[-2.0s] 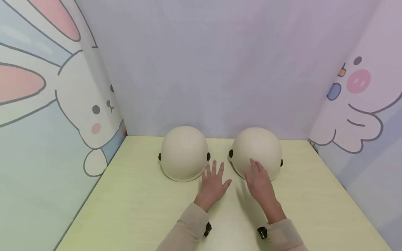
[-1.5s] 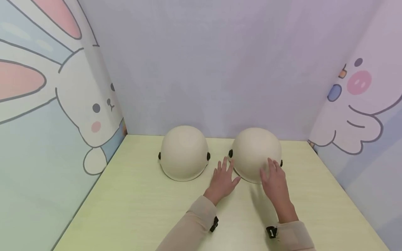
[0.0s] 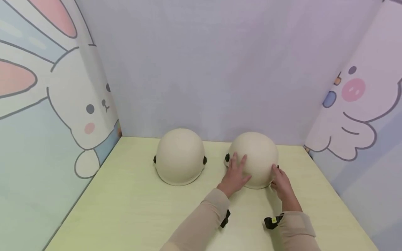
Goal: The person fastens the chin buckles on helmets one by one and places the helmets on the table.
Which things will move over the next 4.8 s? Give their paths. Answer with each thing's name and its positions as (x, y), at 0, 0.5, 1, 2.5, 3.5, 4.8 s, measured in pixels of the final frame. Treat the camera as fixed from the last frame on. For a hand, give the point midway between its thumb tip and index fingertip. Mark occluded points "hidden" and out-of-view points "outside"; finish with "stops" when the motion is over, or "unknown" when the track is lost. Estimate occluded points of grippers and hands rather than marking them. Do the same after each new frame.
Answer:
cream helmet with black lining and chin strap: (252, 160) (252, 159) (253, 155) (254, 153) (245, 158) (239, 159)
left hand: (251, 166) (251, 164) (247, 159) (238, 160) (231, 170) (235, 149)
right hand: (279, 168) (280, 167) (280, 161) (269, 141) (249, 146) (252, 153)

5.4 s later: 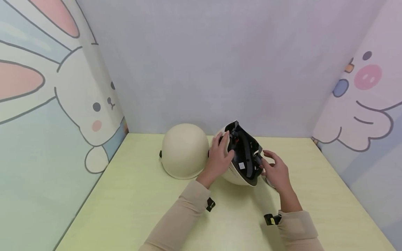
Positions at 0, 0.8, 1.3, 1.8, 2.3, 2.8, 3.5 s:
cream helmet with black lining and chin strap: (238, 155) (238, 155) (240, 161) (241, 164) stops
left hand: (231, 140) (216, 148) (214, 159) (216, 163) (217, 162) (223, 154) (222, 157)
right hand: (265, 156) (266, 163) (270, 163) (271, 166) (272, 165) (277, 162) (284, 164)

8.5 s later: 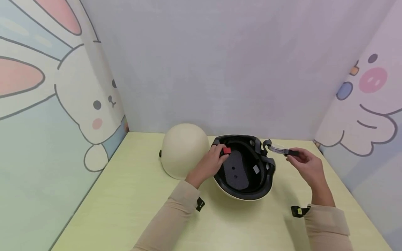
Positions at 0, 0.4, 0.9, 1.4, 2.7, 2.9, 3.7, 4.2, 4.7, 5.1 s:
left hand: (228, 152) (229, 152) (229, 153) (229, 154) (230, 156) (230, 157) (230, 160) (231, 161) (231, 160) (228, 158)
right hand: (291, 155) (282, 152) (271, 150) (255, 153) (239, 158) (239, 158) (236, 160) stops

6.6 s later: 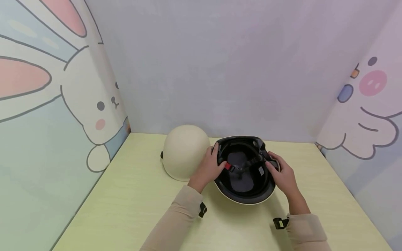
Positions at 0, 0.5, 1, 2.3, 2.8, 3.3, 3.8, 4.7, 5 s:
cream helmet with black lining and chin strap: (245, 170) (249, 170) stops
left hand: (222, 152) (225, 155) (227, 159) (228, 163) (228, 165) (228, 165) (228, 164) (273, 153) (274, 156)
right hand: (269, 159) (278, 159) (275, 152) (277, 149) (286, 159) (283, 162) stops

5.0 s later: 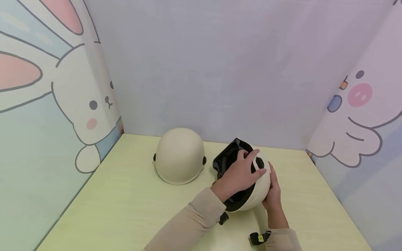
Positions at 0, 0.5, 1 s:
left hand: (265, 161) (263, 165) (255, 154)
right hand: (273, 167) (272, 167) (274, 156)

